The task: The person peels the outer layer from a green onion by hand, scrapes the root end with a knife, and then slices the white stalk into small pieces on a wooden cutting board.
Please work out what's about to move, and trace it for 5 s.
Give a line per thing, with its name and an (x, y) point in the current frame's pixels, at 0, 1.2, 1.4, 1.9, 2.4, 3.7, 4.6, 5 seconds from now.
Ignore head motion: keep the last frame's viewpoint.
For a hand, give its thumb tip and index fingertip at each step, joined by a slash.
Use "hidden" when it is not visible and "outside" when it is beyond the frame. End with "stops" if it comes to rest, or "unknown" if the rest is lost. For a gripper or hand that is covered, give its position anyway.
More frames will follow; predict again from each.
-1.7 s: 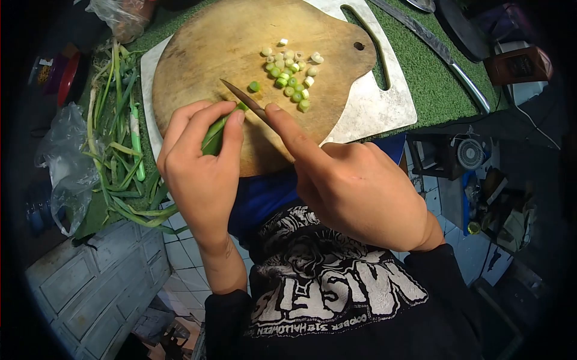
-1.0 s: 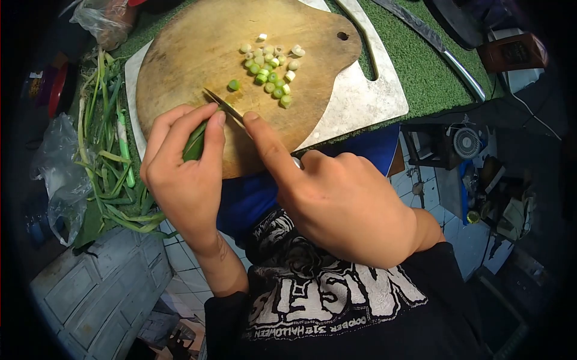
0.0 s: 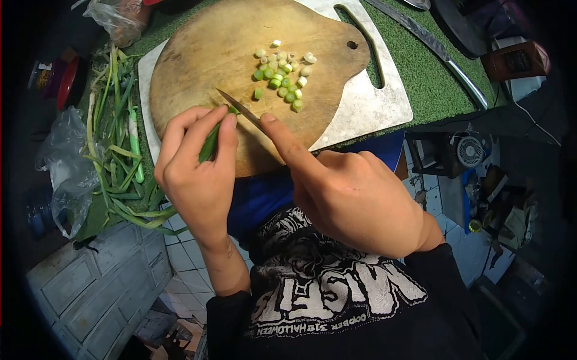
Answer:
small kitchen knife: (256, 121) (254, 112) (263, 100) (235, 112) (245, 123) (227, 117) (241, 133) (232, 126)
green onion stalk bunch: (211, 140) (210, 140) (208, 141) (205, 146) (206, 149) (203, 153) stops
left hand: (225, 120)/(217, 109) (223, 124)/(216, 113) (222, 125)/(212, 113) (223, 126)/(213, 114) (224, 127)/(216, 115) (220, 130)/(212, 121) (216, 132)/(207, 121) (216, 132)/(206, 121)
right hand: (313, 192)/(283, 116) (302, 187)/(283, 111) (304, 173)/(286, 99) (285, 186)/(264, 110) (296, 196)/(269, 124) (273, 187)/(253, 114) (296, 194)/(258, 132) (285, 199)/(252, 127)

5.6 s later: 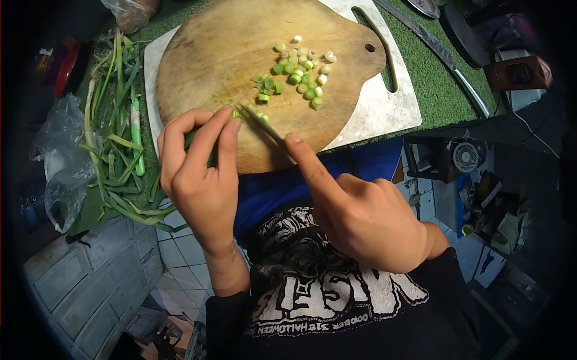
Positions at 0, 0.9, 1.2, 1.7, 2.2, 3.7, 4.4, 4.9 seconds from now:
small kitchen knife: (278, 138) (242, 124) (254, 131) (276, 115) (263, 129) (253, 129) (268, 123) (249, 137)
green onion stalk bunch: (212, 144) (206, 150) (209, 152) (205, 148) (210, 147) (208, 150) (212, 149) (205, 158)
left hand: (232, 129)/(222, 115) (226, 128)/(219, 118) (228, 131)/(220, 120) (223, 127)/(215, 115) (229, 120)/(221, 112) (226, 122)/(218, 114) (229, 132)/(223, 116) (220, 130)/(214, 124)
right hand: (327, 204)/(297, 140) (290, 202)/(265, 122) (302, 205)/(276, 132) (322, 185)/(297, 115) (313, 194)/(283, 130) (306, 194)/(274, 130) (312, 193)/(286, 123) (304, 199)/(269, 136)

